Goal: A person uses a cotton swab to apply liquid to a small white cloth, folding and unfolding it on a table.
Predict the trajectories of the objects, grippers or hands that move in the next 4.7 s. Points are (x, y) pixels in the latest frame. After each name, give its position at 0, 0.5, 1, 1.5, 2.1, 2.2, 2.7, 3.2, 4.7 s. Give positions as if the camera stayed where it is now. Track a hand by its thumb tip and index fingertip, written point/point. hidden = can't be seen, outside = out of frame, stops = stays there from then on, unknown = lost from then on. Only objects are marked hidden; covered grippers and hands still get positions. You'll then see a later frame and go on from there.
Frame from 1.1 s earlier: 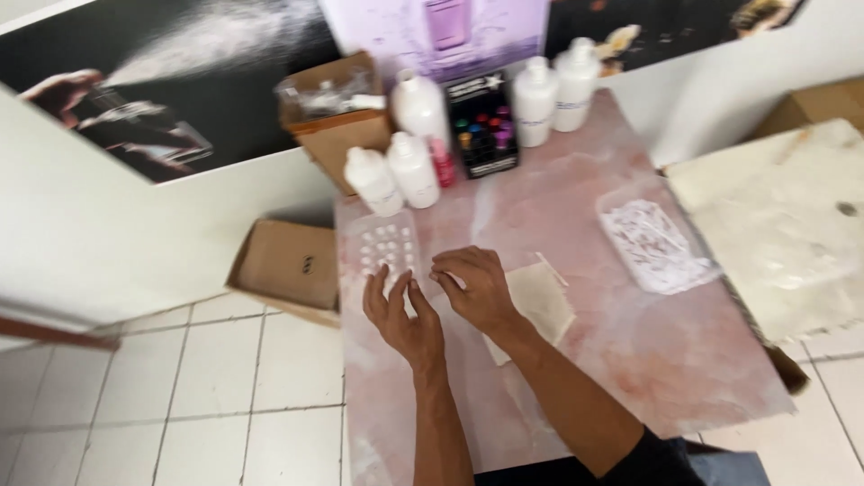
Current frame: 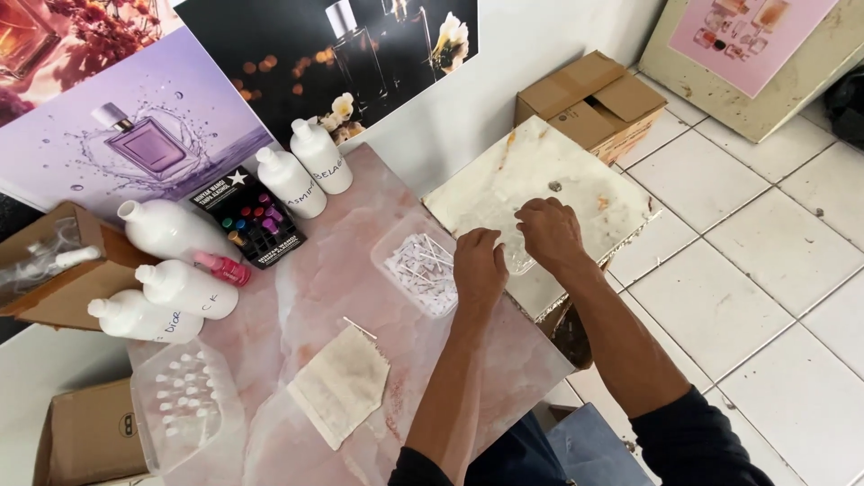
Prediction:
small white cloth: (339, 385) (339, 385) (339, 385) (339, 385) (339, 385) (339, 385) (339, 385) (327, 388) (314, 414)
small clear glass vial: hidden hidden (461, 254) (358, 338) (296, 392) (295, 391) (294, 397) (298, 394) (303, 404)
white cotton swab: (359, 328) (359, 328) (359, 328) (359, 328) (340, 329) stops
left hand: (500, 244)/(499, 234) (485, 244)/(485, 233) (458, 252)/(458, 236) (369, 334)/(356, 322) (307, 387)/(291, 382) (308, 387)/(291, 381) (305, 393)/(291, 385) (309, 392)/(294, 384) (307, 395)/(292, 392)
right hand: (523, 225)/(518, 220) (511, 228)/(505, 223) (469, 246)/(460, 235) (363, 331)/(355, 329) (337, 348)/(329, 342) (342, 339)/(335, 337) (340, 347)/(345, 342) (342, 367)/(351, 345) (316, 399)/(310, 401)

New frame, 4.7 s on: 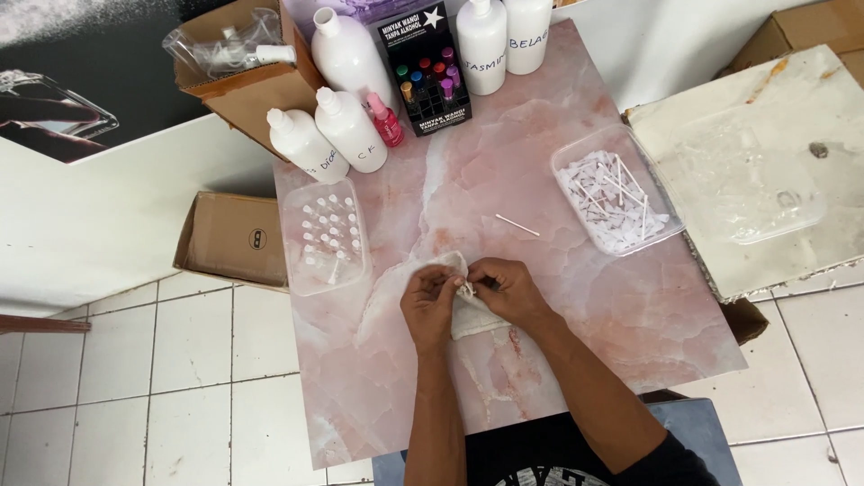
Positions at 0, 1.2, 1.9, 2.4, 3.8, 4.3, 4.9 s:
right hand: (468, 284)/(464, 282) (470, 275)/(468, 272) stops

